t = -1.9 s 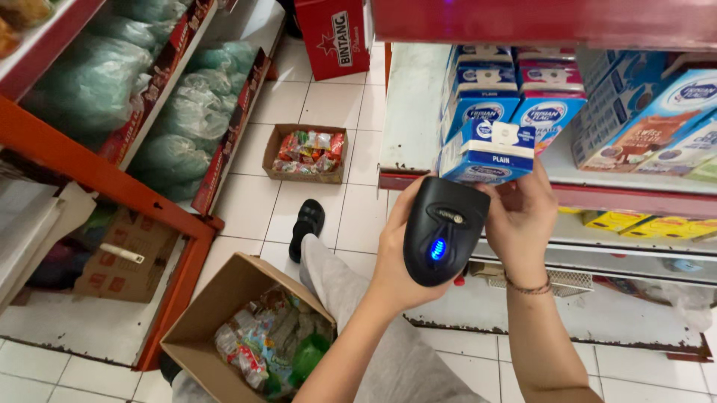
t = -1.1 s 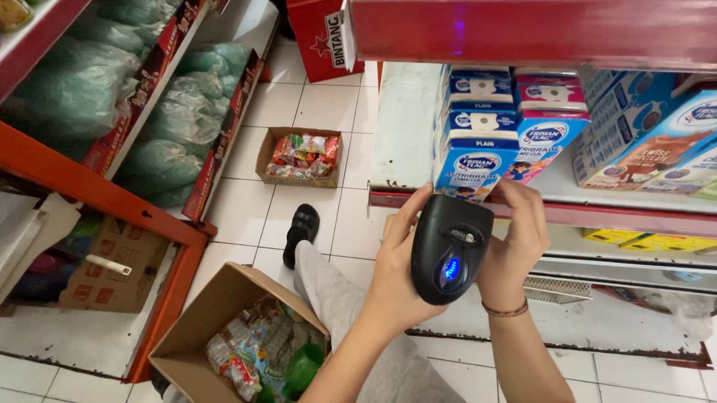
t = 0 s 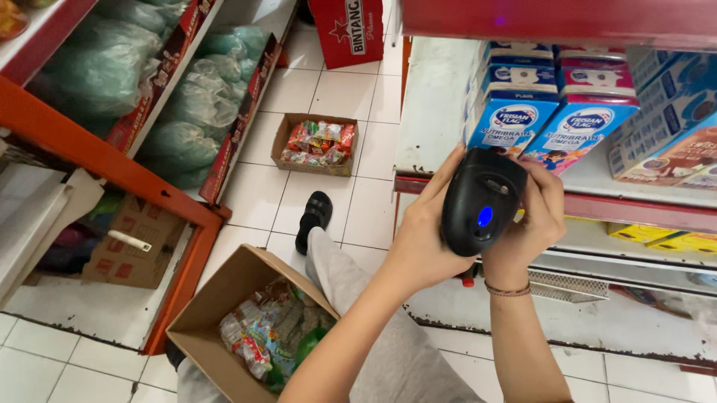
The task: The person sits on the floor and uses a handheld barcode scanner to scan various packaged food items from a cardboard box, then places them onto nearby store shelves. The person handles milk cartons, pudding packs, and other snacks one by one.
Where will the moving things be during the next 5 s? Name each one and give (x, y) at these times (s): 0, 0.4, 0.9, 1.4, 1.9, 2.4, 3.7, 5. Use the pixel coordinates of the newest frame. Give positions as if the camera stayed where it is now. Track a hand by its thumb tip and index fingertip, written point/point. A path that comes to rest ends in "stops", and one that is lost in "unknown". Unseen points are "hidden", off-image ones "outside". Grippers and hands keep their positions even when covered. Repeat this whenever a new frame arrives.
black barcode scanner: (483, 201) (455, 200) (322, 325) (296, 388) (279, 370) (305, 353) (291, 350) (286, 342)
green spray bottle: (310, 345) (310, 345) (310, 345) (310, 345) (310, 345) (310, 345) (352, 364) (296, 300)
checkered cloth: (290, 319) (290, 319) (290, 319) (290, 319) (308, 349) (290, 353) (221, 356) (221, 356)
left hand: (481, 238)/(481, 173) (466, 250)/(439, 191) (304, 381)/(295, 374) outside (238, 400)/outside (257, 388)/(247, 385) (245, 387)/(244, 390) (249, 393)/(194, 391)
right hand: (499, 180)/(512, 160) (502, 193)/(526, 171) (333, 321)/(328, 309) (317, 360)/(300, 332) (337, 344)/(319, 338) (320, 345)/(316, 333) outside (303, 303)/(301, 288)

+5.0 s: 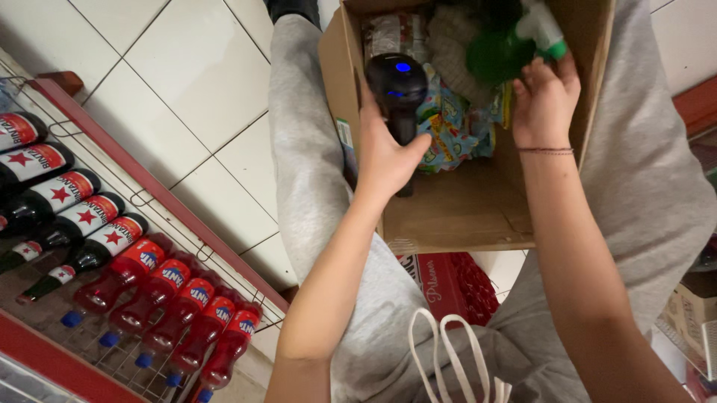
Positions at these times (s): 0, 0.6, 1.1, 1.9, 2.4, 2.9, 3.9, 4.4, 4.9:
black barcode scanner: (398, 92) (387, 84) (380, 73) stops
large open cardboard box: (465, 123) (465, 123) (465, 114) (434, 90) (431, 72) (426, 12) outside (422, 20) outside
green spray bottle: (506, 50) (501, 86) outside stops
left hand: (425, 133)/(364, 74) (421, 135)/(411, 100) (371, 135)/(364, 155) (359, 123)/(360, 141) (357, 119)/(360, 135) (360, 84)/(365, 105) (368, 77)/(372, 99) (366, 104)/(368, 122) (414, 120)/(406, 145)
right hand: (537, 64)/(552, 36) (513, 112)/(523, 97) (561, 131)/(598, 113) (556, 67)/(574, 56) (552, 34)/(570, 21) outside outside (536, 50)/(569, 38) (501, 69)/(524, 73)

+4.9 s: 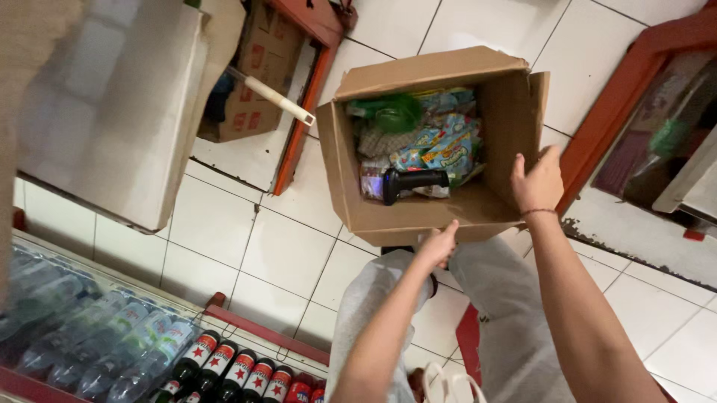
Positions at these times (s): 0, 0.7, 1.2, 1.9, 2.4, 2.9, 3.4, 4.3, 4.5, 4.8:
large open cardboard box: (435, 148) (420, 157) (430, 161) (486, 257) (507, 390) outside outside outside outside outside
left hand: (451, 217)/(450, 238) (336, 174)/(328, 181) (336, 184)/(327, 192) (381, 228)/(358, 230) (481, 319)/(458, 301) outside/(583, 394) outside outside/(647, 395) outside/(640, 389) outside/(638, 389)
right hand: (518, 158)/(542, 154) (500, 173)/(507, 185) (511, 185)/(518, 199) (560, 324)/(553, 338) outside outside outside outside outside outside

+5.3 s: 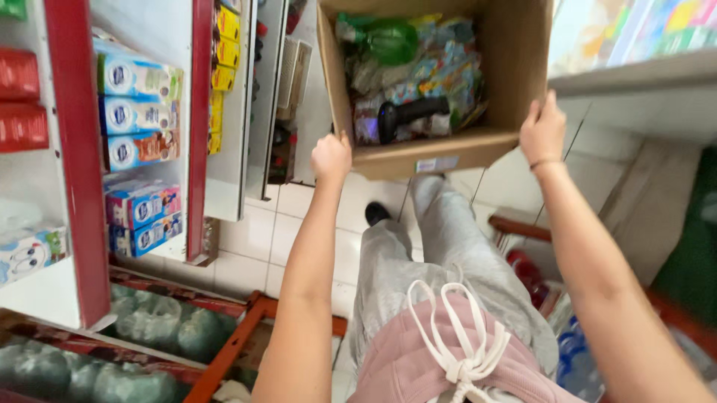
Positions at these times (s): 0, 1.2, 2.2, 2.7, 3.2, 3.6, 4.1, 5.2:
large open cardboard box: (435, 76) (460, 101) stops
plain olive cloth: hidden hidden (389, 202) (318, 395) outside outside outside outside
blue pudding pack: hidden (484, 112) (489, 143) (274, 308) (289, 377) outside outside (250, 399)
left hand: (345, 131)/(336, 147) (403, 140)/(398, 143) (459, 281)/(409, 234) outside outside outside outside outside
right hand: (535, 100)/(542, 92) (496, 134)/(494, 127) (518, 140)/(479, 114) (375, 298)/(335, 279) (309, 386)/(284, 359) outside outside outside/(257, 370)

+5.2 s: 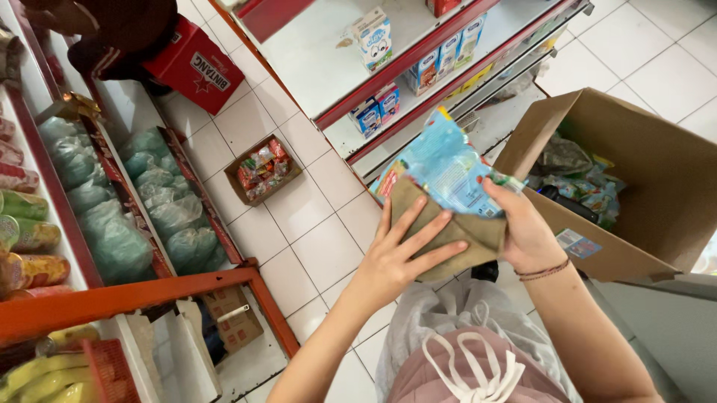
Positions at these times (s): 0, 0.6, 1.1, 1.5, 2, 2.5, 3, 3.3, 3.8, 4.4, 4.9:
checkered cloth: (563, 156) (563, 156) (563, 156) (563, 156) (563, 156) (542, 167) (640, 166) outside (573, 159) (455, 161) (335, 145)
plain olive cloth: (446, 233) (464, 180) (480, 126) (610, 204) (503, 199) hidden hidden hidden hidden hidden hidden
blue pudding pack: (450, 174) (432, 152) (516, 184) (616, 147) (713, 206) (687, 249) (676, 241) (650, 166) (550, 198) (401, 142) (412, 186)
left hand: (424, 258)/(456, 243) (482, 222)/(469, 172) (490, 136)/(472, 105) (600, 238)/(624, 205) (547, 223)/(538, 214) (550, 186)/(549, 178) (594, 174)/(591, 170) (647, 180)/(671, 158) (556, 194)/(571, 159) (469, 210)/(473, 181) (365, 178)/(347, 148)
right hand: (491, 180)/(473, 164) (474, 223)/(466, 191) (565, 208)/(519, 178) (704, 168)/(647, 150) outside (706, 265)/(694, 252) (688, 247)/(681, 237) (674, 215)/(646, 199) (582, 192)/(550, 183) (483, 159)/(445, 155) (424, 161)/(392, 165)

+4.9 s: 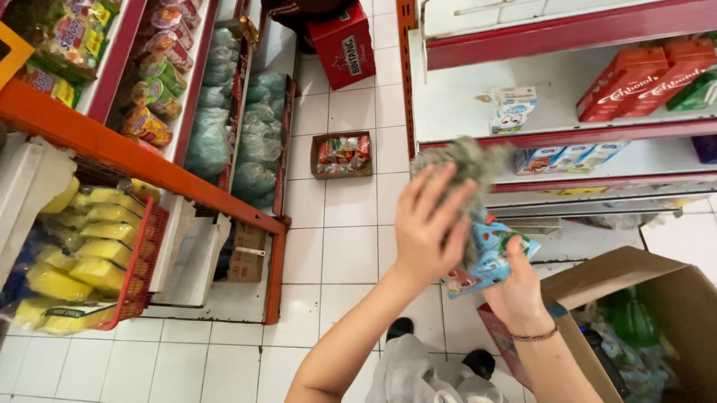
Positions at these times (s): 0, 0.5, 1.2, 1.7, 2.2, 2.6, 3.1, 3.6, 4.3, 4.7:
black barcode scanner: (603, 356) (603, 356) (603, 356) (603, 356) (603, 356) (603, 356) (603, 356) (603, 356) (603, 356) (591, 337)
checkered cloth: (462, 179) (413, 201) (425, 238) (474, 245) (507, 222) (544, 254) (518, 221) (634, 298) (638, 315) (638, 315)
blue pudding pack: (491, 252) (491, 214) (466, 214) (496, 209) (517, 269) (507, 209) (597, 300) outside outside outside
left hand: (464, 221)/(470, 188) (402, 196)/(409, 183) (450, 247)/(435, 221) (503, 311)/(488, 254) (501, 252)/(507, 226) (543, 296)/(563, 271) (527, 237)/(524, 228) (672, 324)/(673, 296) outside (646, 399)/(640, 388)
right hand: (518, 238)/(483, 221) (565, 233)/(525, 203) (504, 235)/(561, 206) (506, 283)/(505, 221) (561, 264)/(519, 227) (575, 266)/(533, 247) (673, 323)/(624, 284) outside outside outside

